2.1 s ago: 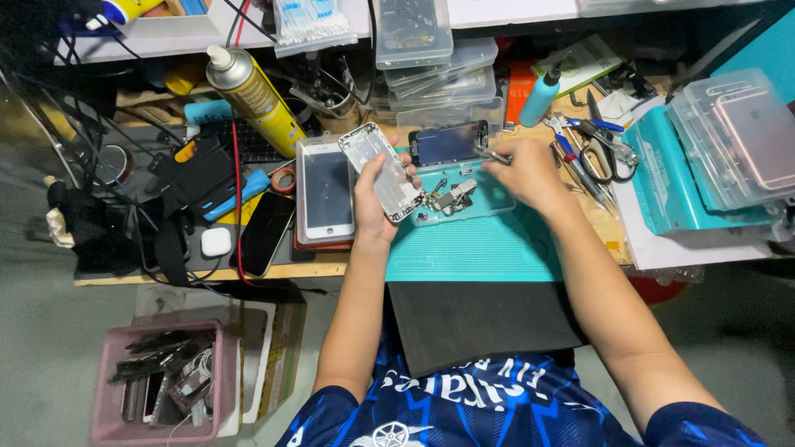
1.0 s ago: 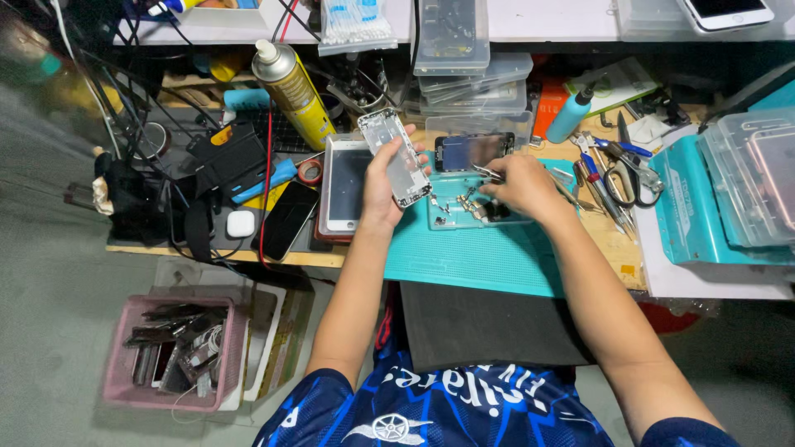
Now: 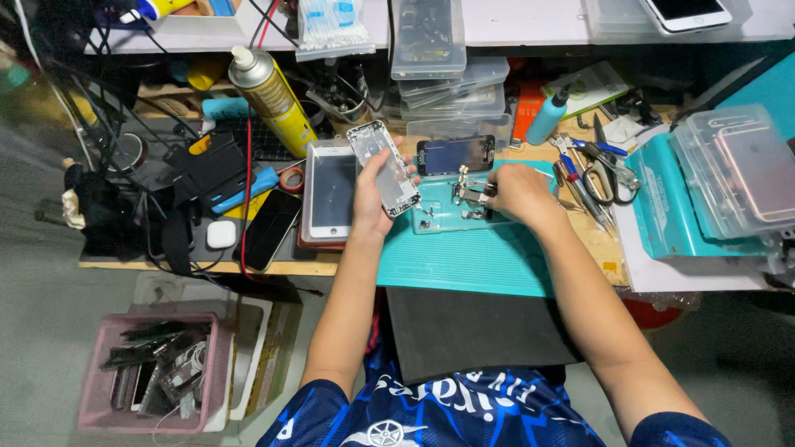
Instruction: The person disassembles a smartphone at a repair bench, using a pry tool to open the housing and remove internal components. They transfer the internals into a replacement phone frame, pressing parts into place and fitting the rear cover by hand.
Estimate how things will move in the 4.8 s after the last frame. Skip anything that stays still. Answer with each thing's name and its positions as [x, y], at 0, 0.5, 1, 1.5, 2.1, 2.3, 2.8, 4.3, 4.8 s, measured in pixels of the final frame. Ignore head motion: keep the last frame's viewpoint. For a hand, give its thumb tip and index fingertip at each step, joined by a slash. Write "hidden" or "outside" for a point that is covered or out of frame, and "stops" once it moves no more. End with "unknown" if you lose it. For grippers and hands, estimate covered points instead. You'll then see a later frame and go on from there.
silver phone rear housing: [384, 169] [407, 164] [419, 166] [426, 171] [442, 182] [454, 192] [464, 182] [474, 165] [476, 187]
metal tweezers: [482, 185] [475, 186] [498, 192] [503, 172] [505, 169] [512, 164] [520, 153] [516, 167] [536, 149]
phone logic board: [471, 192] [492, 205] stops
left hand: [383, 150]/[400, 139] [408, 148]/[423, 138] [421, 149]/[437, 141] [430, 152]/[447, 145] [444, 176]/[446, 143] [459, 180]/[459, 171] [474, 174]/[471, 159] [455, 172]/[469, 152] [473, 164]/[479, 156]
right hand: [490, 201]/[490, 186] [471, 200]/[471, 192] [495, 207]/[499, 197] [515, 183]/[514, 176] [508, 182]/[515, 177] [501, 169]/[508, 173] [506, 167]/[503, 173] [503, 181]/[505, 169] [504, 161]/[511, 149]

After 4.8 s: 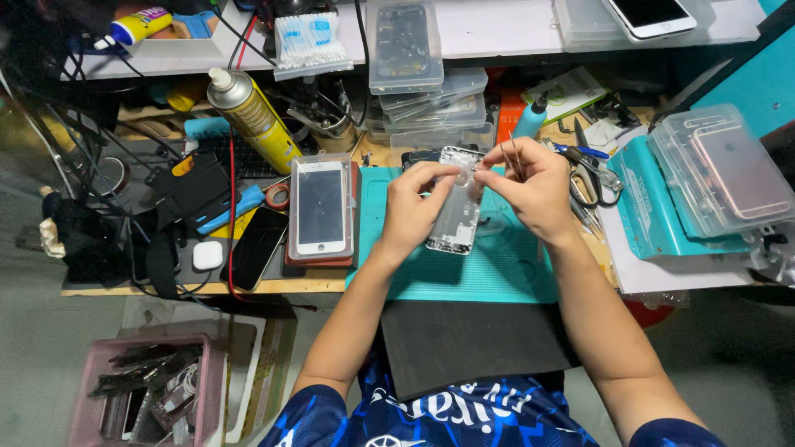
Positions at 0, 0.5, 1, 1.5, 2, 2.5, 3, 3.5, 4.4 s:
metal tweezers: [513, 161] [513, 174] [509, 176] [478, 186] [476, 181] [462, 188] [457, 193] [452, 199] [482, 186]
left hand: [452, 178]/[458, 169] [466, 190]/[466, 175] [462, 188]/[465, 180] [454, 185]/[456, 183] [452, 181]/[452, 173] [451, 185]/[457, 169] [448, 189]/[452, 172] [445, 191]/[447, 183] [445, 194]/[450, 176]
right hand: [482, 174]/[489, 162] [485, 184]/[490, 174] [478, 185]/[482, 173] [468, 192]/[470, 175] [473, 188]/[471, 172] [464, 193]/[470, 179] [459, 199]/[457, 179] [464, 198]/[451, 186] [481, 191]/[477, 180]

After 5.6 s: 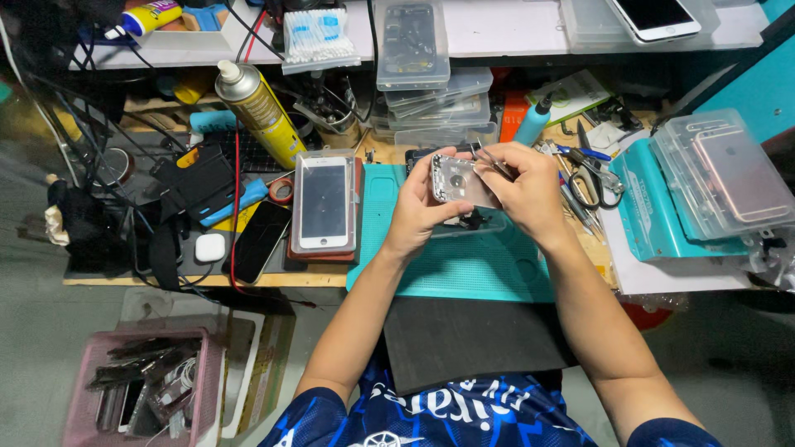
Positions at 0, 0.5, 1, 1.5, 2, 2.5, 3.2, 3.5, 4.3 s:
silver phone rear housing: [468, 183] [464, 180] [463, 182] [461, 188] [462, 190] [458, 190] [460, 197] [459, 196] [450, 193]
metal tweezers: [493, 163] [487, 153] [480, 153] [473, 154] [469, 155] stops
left hand: [468, 207]/[455, 149] [475, 210]/[449, 145] [479, 212]/[451, 148] [475, 214]/[451, 152] [475, 217]/[451, 155] [464, 217]/[445, 154] [457, 213]/[445, 147] [456, 212]/[444, 150] [442, 182]/[447, 157]
right hand: [482, 167]/[480, 159] [469, 159]/[472, 150] [464, 162]/[467, 152] [463, 164]/[469, 156] [460, 164]/[464, 158] [458, 169]/[457, 157] [458, 173]/[457, 164] [457, 169]/[456, 163] [453, 168]/[455, 167]

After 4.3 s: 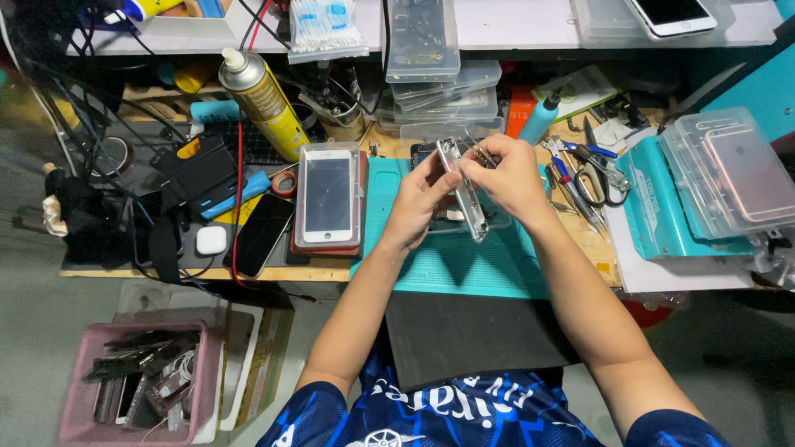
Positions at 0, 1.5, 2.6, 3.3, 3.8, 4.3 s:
silver phone rear housing: [462, 189] [443, 164] [403, 156] [393, 162] [413, 170] [429, 171]
metal tweezers: [479, 153] [529, 151] [472, 187] [449, 186] [473, 162] [467, 170]
left hand: [455, 177]/[460, 152] [444, 162]/[453, 160] [403, 170]/[413, 149] [392, 177]/[402, 157] [406, 190]/[397, 138] [443, 181]/[442, 177]
right hand: [466, 162]/[468, 162] [516, 155]/[521, 149] [466, 204]/[481, 199] [454, 200]/[456, 190] [465, 173]/[471, 171] [452, 175]/[455, 175]

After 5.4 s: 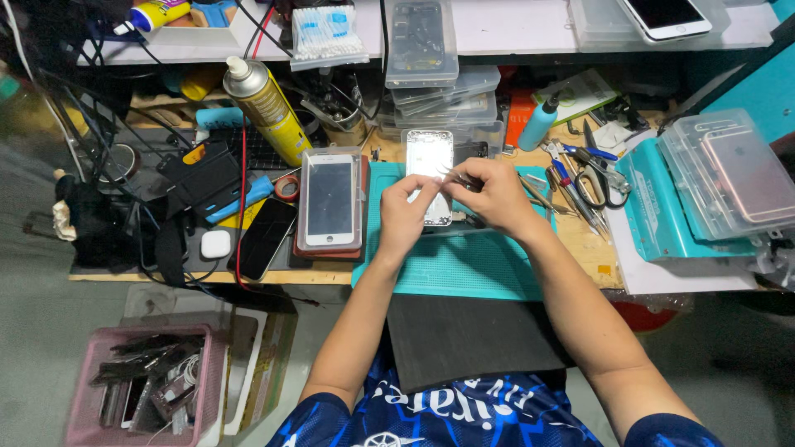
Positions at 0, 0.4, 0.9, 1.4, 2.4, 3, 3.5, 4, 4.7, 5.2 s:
silver phone rear housing: [430, 178] [431, 176] [436, 176] [432, 197] [434, 198] [434, 203] [434, 167] [435, 164] [420, 155] [424, 156]
metal tweezers: [465, 180] [478, 165] [476, 179] [464, 187] [475, 166] [466, 162] [488, 148] [495, 150] [496, 146] [476, 157]
left hand: [437, 182]/[440, 185] [433, 182]/[426, 147] [436, 183]/[422, 166] [433, 191]/[440, 197] [433, 190]/[436, 203] [434, 197]/[438, 178] [418, 174]/[414, 160] [419, 162]/[407, 138] [431, 156]/[439, 150] [443, 156]/[447, 148]
right hand: [448, 188]/[450, 180] [465, 172]/[468, 171] [459, 182]/[464, 175] [452, 194]/[451, 192] [456, 173]/[455, 171] [448, 171]/[450, 173] [470, 147]/[470, 153] [466, 152]/[467, 151] [473, 147]/[472, 145] [468, 152]/[470, 140]

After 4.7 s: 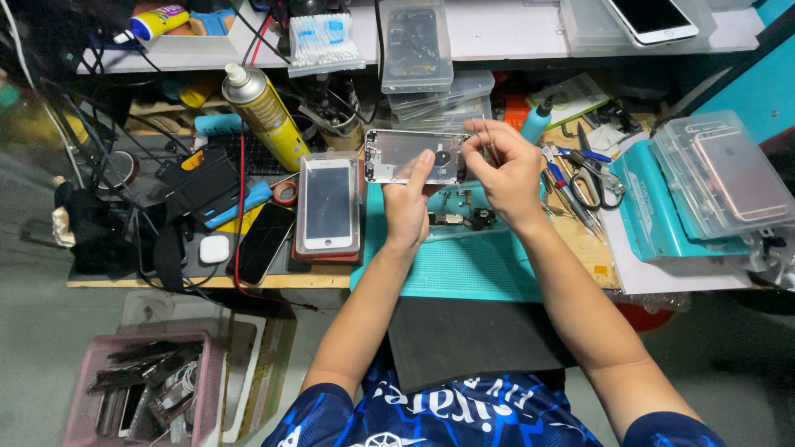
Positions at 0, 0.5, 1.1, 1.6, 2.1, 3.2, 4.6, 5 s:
metal tweezers: [489, 148] [470, 158] [472, 159] [468, 157] [472, 153] [461, 164] stops
left hand: [427, 158]/[434, 152] [438, 158]/[442, 151] [447, 162]/[451, 152] [446, 166]/[448, 156] [444, 168]/[447, 161] [437, 169]/[435, 157] stops

